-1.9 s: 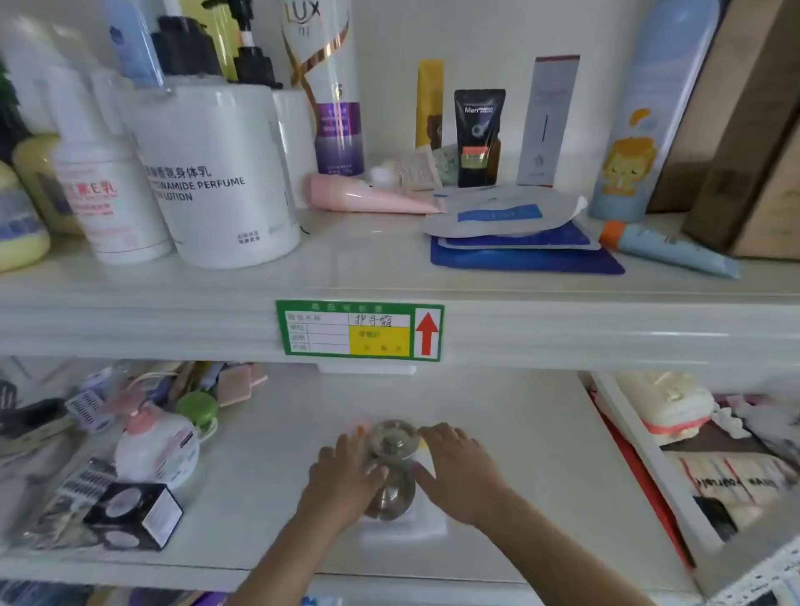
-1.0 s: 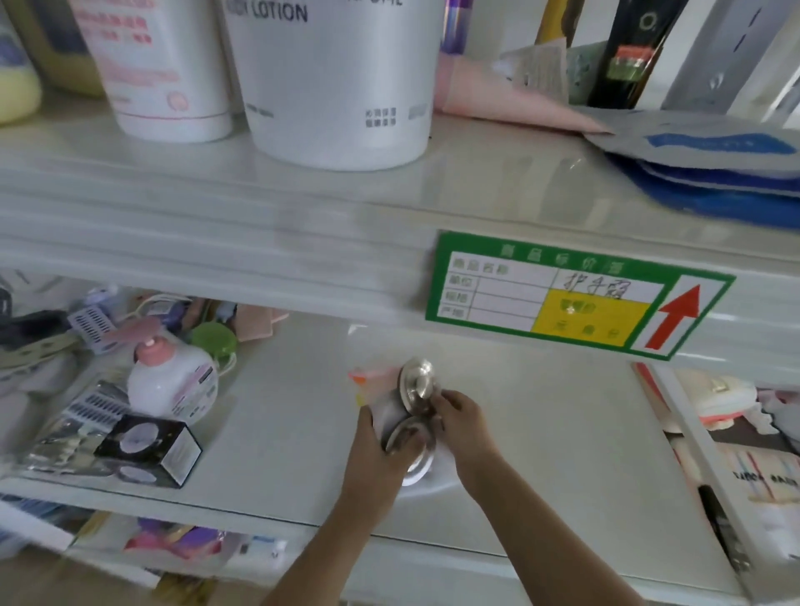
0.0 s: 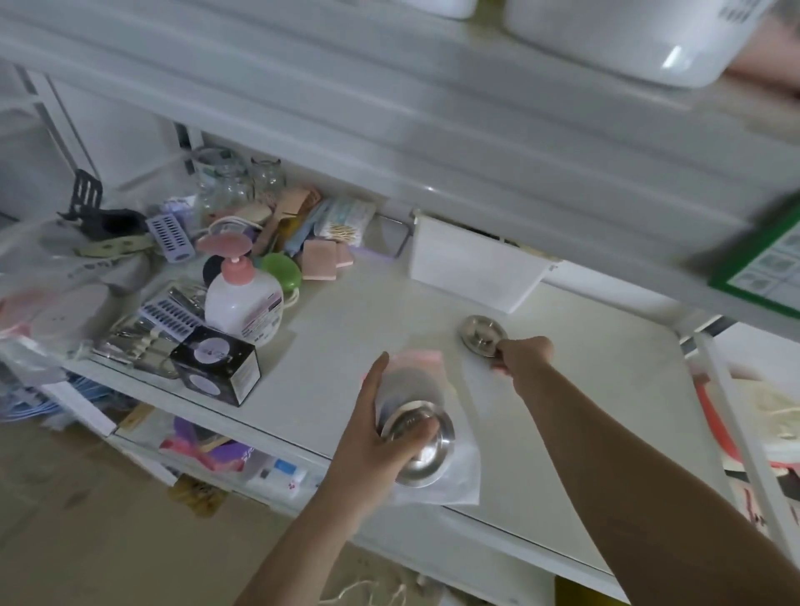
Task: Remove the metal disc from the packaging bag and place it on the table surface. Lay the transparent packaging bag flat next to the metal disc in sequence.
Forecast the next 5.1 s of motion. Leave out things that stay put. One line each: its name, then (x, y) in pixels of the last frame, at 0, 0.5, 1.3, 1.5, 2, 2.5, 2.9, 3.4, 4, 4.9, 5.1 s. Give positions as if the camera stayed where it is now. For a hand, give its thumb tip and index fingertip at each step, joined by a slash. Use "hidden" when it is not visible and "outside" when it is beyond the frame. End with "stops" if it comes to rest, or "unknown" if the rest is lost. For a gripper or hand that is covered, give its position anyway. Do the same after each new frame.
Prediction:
medium metal disc strainer: (418, 442) (422, 417) (490, 392) (483, 389) stops
large metal disc strainer: (408, 397) (399, 377) (374, 396) (378, 394) (389, 388) (405, 384) (519, 339) (462, 450) (452, 456) hidden hidden
translucent bag with pink trim: (425, 425) (438, 403) (407, 413) (411, 413) (422, 410) (444, 407) (420, 414) (357, 410) (375, 421) (520, 469) (525, 459)
translucent bag with orange trim: hidden hidden hidden hidden hidden hidden (437, 389) (373, 397) (389, 407) (479, 437) (474, 433)
left hand: (437, 428)/(395, 351) (440, 401)/(409, 356) (382, 393)/(364, 377) (391, 388)/(359, 366) (406, 394)/(400, 379) (425, 392)/(415, 363) (432, 434)/(403, 376) (381, 429)/(334, 356) (383, 446)/(356, 371) (529, 502)/(510, 441) (507, 474)/(492, 421)
right hand: (501, 352)/(501, 356) (452, 403)/(449, 409) (511, 400)/(509, 406) (502, 397)/(500, 407) (498, 367)/(496, 360) (462, 364)/(454, 378) (561, 342)/(540, 344) (490, 443)/(495, 476) (489, 444)/(489, 459) (571, 445)/(556, 450) (585, 438)/(570, 441)

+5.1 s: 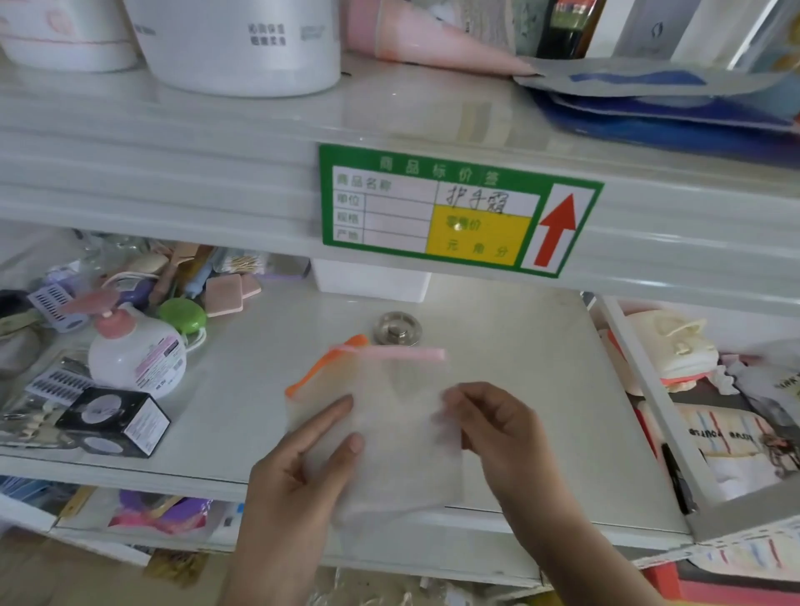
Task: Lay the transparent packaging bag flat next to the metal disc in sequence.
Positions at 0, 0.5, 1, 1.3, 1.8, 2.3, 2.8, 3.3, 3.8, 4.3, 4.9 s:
translucent bag with pink trim: (398, 430) (489, 318) (478, 356) stops
translucent bag with orange trim: (338, 419) (266, 474) (278, 481) (290, 481) (404, 473) (429, 482) (412, 489) (492, 497) (564, 345) (552, 374) (563, 371)
translucent bag with yellow trim: hidden hidden hidden hidden hidden hidden hidden (410, 475) (400, 500) (413, 517) (488, 514)
left hand: (373, 447)/(355, 403) (257, 472)/(257, 445) (283, 482)/(275, 453) (307, 485)/(292, 444) (414, 501)/(377, 403) (427, 505)/(387, 410) (418, 506)/(356, 400) (446, 513)/(438, 461) (401, 521)/(419, 482) (417, 526)/(425, 483) (495, 546)/(473, 477)
right hand: (452, 397)/(440, 403) (496, 293)/(490, 292) (499, 350)/(497, 359) (476, 368)/(483, 355) (439, 424)/(440, 422) (460, 429)/(467, 404) (433, 447)/(429, 439) (519, 420)/(504, 429) (576, 309)/(570, 312) (575, 350)/(590, 347) (518, 468)/(511, 486)

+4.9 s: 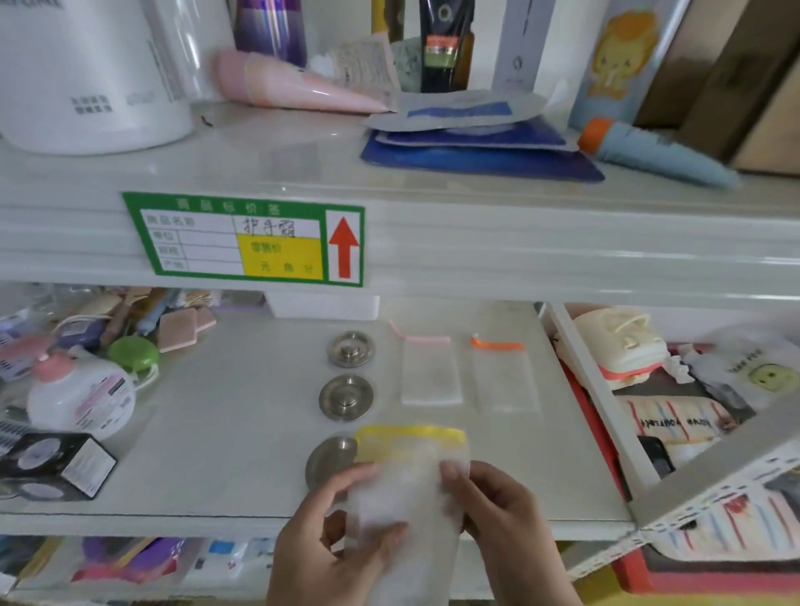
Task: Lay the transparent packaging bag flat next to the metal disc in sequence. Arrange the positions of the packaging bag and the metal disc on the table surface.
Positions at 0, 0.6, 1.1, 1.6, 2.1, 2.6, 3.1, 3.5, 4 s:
translucent bag with yellow trim: (405, 516) (430, 468) (441, 462) (441, 462) (441, 462) (450, 465) (436, 444) (426, 447) (428, 452)
translucent bag with yellow trim: hidden (297, 557) (306, 558) (411, 534) (531, 478) (527, 473) (514, 452) stops
left hand: (413, 547)/(389, 481) (304, 532)/(294, 502) (316, 541)/(307, 508) (406, 519)/(399, 469) (462, 487)/(465, 448) (453, 454)/(439, 416) (449, 412)/(429, 379) (456, 459)/(438, 423) (427, 432)/(409, 397)
right hand: (436, 469)/(436, 488) (440, 426)/(449, 430) (459, 438)/(476, 419) (433, 468)/(397, 500) (545, 437)/(561, 461) (512, 470)/(515, 429) (499, 435)/(502, 397) (494, 462)/(495, 419) (495, 458)/(498, 415)

